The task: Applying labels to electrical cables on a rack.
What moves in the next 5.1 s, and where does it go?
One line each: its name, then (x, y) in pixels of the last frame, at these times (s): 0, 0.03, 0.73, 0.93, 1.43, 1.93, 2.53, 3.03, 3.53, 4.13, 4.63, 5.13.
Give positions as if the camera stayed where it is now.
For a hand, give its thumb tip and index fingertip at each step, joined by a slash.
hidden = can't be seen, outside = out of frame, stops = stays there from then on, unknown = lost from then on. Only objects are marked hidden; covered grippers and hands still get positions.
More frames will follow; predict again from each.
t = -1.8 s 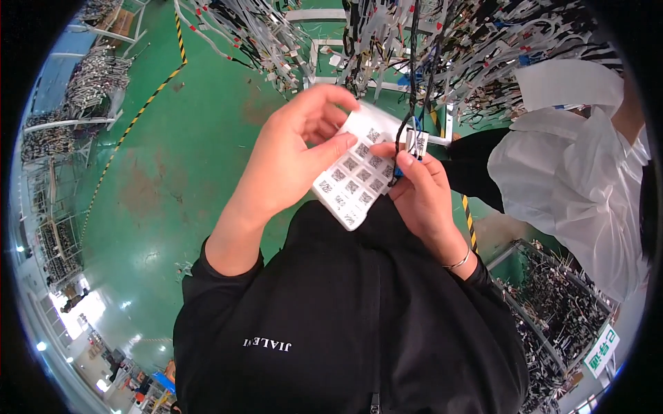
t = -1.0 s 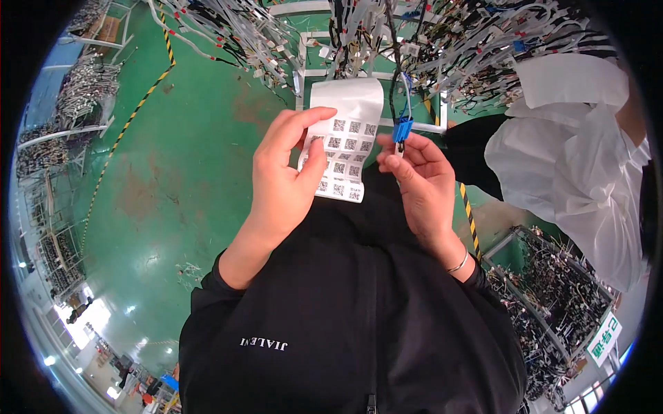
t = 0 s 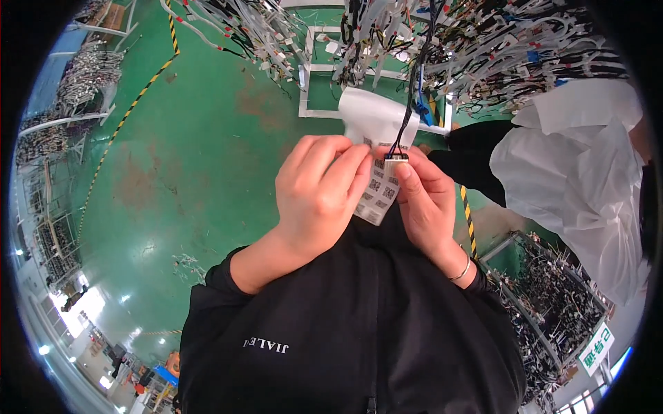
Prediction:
white sheet of QR code labels: (379, 155) (379, 153) (382, 165) (381, 160) (381, 178) (376, 175) (372, 147) (365, 144) (370, 141) (357, 144) hidden hidden
black cable with white and blue connectors: (410, 103) (410, 104) (418, 104) (411, 106) (410, 107) (406, 105) (393, 108) (390, 105) (393, 102) hidden hidden hidden
small QR code sticker: hidden hidden hidden hidden hidden (347, 179) (404, 175) (395, 171) (397, 170) hidden hidden hidden
left hand: (361, 159)/(362, 148) (362, 160)/(363, 149) (366, 162)/(363, 149) (365, 161)/(363, 152) (366, 159)/(366, 150) (360, 160)/(360, 152) (368, 192)/(393, 176) (369, 186)/(380, 175) (368, 186)/(382, 169) (570, 127)/(600, 98) unknown
right hand: (400, 167)/(382, 151) (400, 167)/(381, 151) (399, 170)/(386, 152) (394, 174)/(384, 154) (404, 173)/(383, 157) (407, 165)/(383, 153) (407, 176)/(381, 162) (403, 173)/(378, 159) (406, 171)/(382, 157) (374, 107)/(364, 105) (401, 125)/(390, 116) (450, 133)/(438, 120)

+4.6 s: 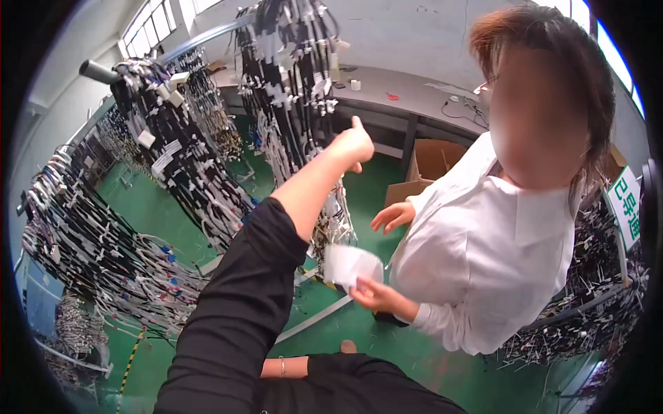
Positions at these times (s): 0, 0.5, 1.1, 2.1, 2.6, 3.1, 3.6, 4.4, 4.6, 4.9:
white sheet of QR code labels: hidden hidden (227, 354) (245, 310) (227, 278) (231, 286) (217, 288) (219, 288) (201, 275) (152, 231)
left hand: (356, 150)/(348, 116) (350, 140)/(351, 128) (307, 330)/(302, 315) (191, 310)/(172, 303) (210, 287)/(204, 280) (132, 302)/(129, 307) (135, 261)/(120, 265) (123, 265)/(124, 256) (124, 265)/(124, 254) (134, 263)/(131, 256)
right hand: (209, 355)/(207, 352) (223, 347)/(221, 342) (224, 351)/(230, 349) (255, 314)/(248, 310) (242, 273)/(238, 271) (238, 276)/(233, 276) (226, 280)/(221, 282) (224, 278)/(220, 280) (205, 266)/(197, 265) (152, 269)/(145, 260)

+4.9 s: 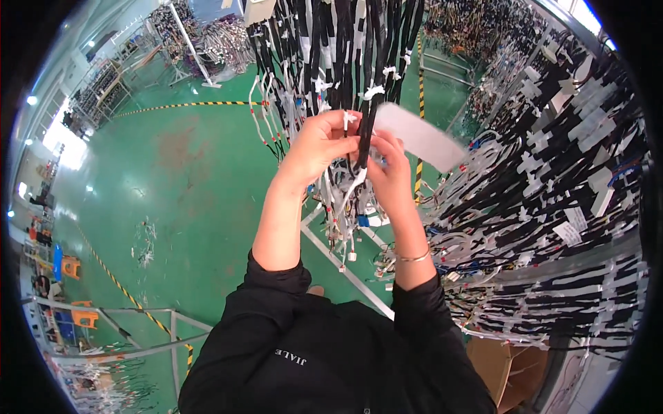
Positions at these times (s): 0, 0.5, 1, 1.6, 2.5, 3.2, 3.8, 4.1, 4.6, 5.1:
white sheet of QR code labels: (416, 137) (388, 134) (414, 183) (331, 272) (298, 264) (287, 259) (296, 249) (296, 246) (285, 257) (273, 270)
black cable with white and blue connectors: hidden (334, 122) (314, 133) (293, 203) (327, 216) (336, 236) (340, 237) (338, 236) (335, 237) (328, 239)
black cable with white and blue connectors: (366, 135) (351, 125) (414, 162) (361, 219) (354, 217) (340, 238) (346, 234) (343, 233) (338, 239) (332, 242)
small QR code sticker: hidden hidden hidden hidden hidden hidden hidden hidden (282, 238) (258, 246)
left hand: (360, 135)/(367, 122) (335, 148)/(341, 138) (315, 149)/(318, 147) (287, 236)/(302, 238) (338, 219)/(344, 220) (284, 250)/(282, 229) (283, 246)/(285, 235) (283, 243)/(285, 234) (279, 239)/(279, 234) (253, 252)/(252, 238)
right hand: (365, 156)/(371, 139) (346, 166)/(349, 150) (403, 201)/(409, 203) (338, 267)/(338, 261) (307, 271)/(311, 256) (300, 266)/(297, 255) (298, 265)/(295, 251) (298, 263)/(294, 249) (295, 266)/(291, 252) (301, 268)/(291, 249)

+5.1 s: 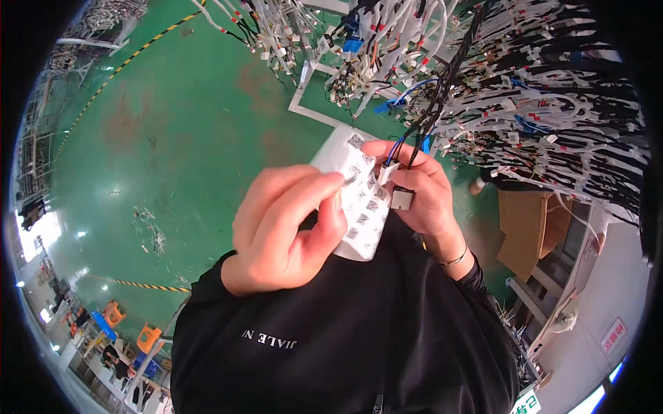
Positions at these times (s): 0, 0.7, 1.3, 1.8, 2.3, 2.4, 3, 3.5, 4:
white sheet of QR code labels: (354, 193) (337, 163) (362, 193) (359, 189) (355, 192) (352, 193) (368, 234) (364, 185) (320, 155)
black cable with white and blue connectors: (423, 116) (408, 131) (416, 145) (419, 143) (414, 140) (411, 140) (420, 130) (443, 115) (429, 51)
black cable with white and blue connectors: (431, 119) (419, 147) (428, 164) (432, 164) (429, 161) (427, 162) (433, 155) (459, 129) (433, 107)
small QR code sticker: (350, 178) (378, 204) (397, 223) (398, 215) (389, 209) (387, 210) (392, 195) hidden hidden
left hand: (338, 190)/(339, 172) (367, 215)/(386, 200) (366, 223)/(390, 229) (376, 216)/(397, 221) (362, 211)/(386, 215) (358, 209)/(382, 215) (337, 209)/(385, 197) (309, 183)/(293, 151) (310, 156)/(325, 139)
right hand: (399, 173)/(364, 148) (379, 198)/(361, 166) (389, 231)/(367, 182) (398, 232)/(369, 184) (390, 226)/(366, 180) (385, 226)/(361, 180) (390, 213)/(371, 169) (399, 161)/(387, 146) (409, 154)/(398, 132)

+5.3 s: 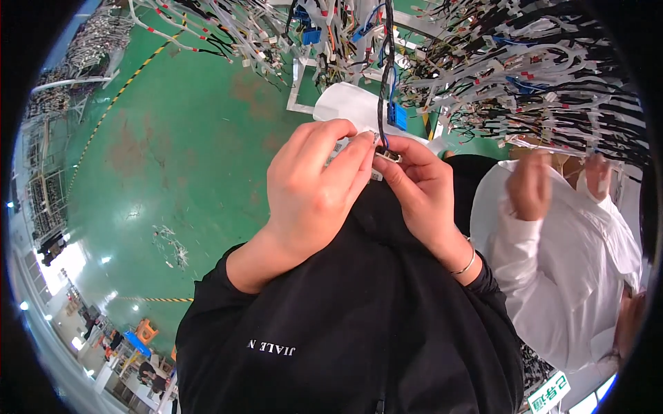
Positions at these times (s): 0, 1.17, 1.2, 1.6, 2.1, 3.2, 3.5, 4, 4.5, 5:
white sheet of QR code labels: (354, 116) (379, 150) (380, 150) (392, 154) (396, 149) (359, 177) (350, 172) (328, 175) stops
black cable with white and blue connectors: (382, 93) (382, 120) (385, 120) (399, 121) (396, 116) (386, 113) (387, 117) (367, 138) stops
small QR code sticker: hidden hidden hidden hidden hidden hidden (346, 159) (400, 221) (402, 225) (404, 226)
left hand: (358, 152)/(365, 138) (366, 170)/(372, 160) (367, 171)/(374, 162) (374, 173)/(380, 162) (374, 169)/(379, 158) (355, 160)/(356, 153) (341, 170)/(341, 154) (366, 226)/(385, 232) (365, 228)/(387, 235) (363, 232)/(388, 235)
right hand: (378, 164)/(374, 142) (390, 184)/(376, 164) (392, 185)/(378, 164) (403, 186)/(387, 168) (400, 183)/(392, 161) (396, 185)/(381, 155) (399, 206)/(378, 166) (391, 243)/(367, 197) (405, 250)/(365, 204) (408, 253)/(365, 203)

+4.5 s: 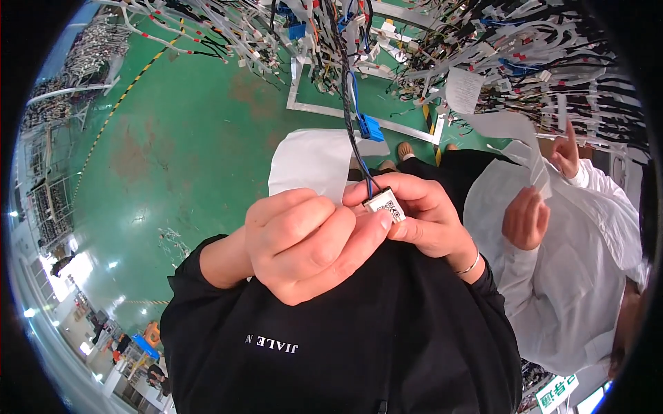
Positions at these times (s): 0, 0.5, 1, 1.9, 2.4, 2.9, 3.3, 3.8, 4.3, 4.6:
white sheet of QR code labels: (313, 166) (312, 165) (307, 159) (317, 132) (323, 122) (385, 146) (391, 147) (401, 144) (399, 125) (377, 106)
black cable with white and blue connectors: (349, 126) (352, 125) (351, 123) (355, 95) (354, 85) hidden hidden hidden hidden hidden
small QR code sticker: (391, 209) (392, 210) (390, 209) (391, 174) (375, 155) hidden hidden hidden hidden hidden
left hand: (353, 214)/(374, 220) (351, 218)/(374, 220) (353, 216)/(374, 211) (367, 181)/(382, 160) (364, 167)/(363, 161) (271, 86)/(269, 66) outside outside outside outside
right hand: (394, 235)/(353, 190) (396, 238)/(352, 189) (385, 237)/(358, 182) (388, 187)/(356, 159) (378, 175)/(358, 145) (411, 145)/(414, 137) (411, 110)/(415, 95) (406, 97)/(424, 60) (383, 81)/(402, 37) (371, 53)/(380, 47)

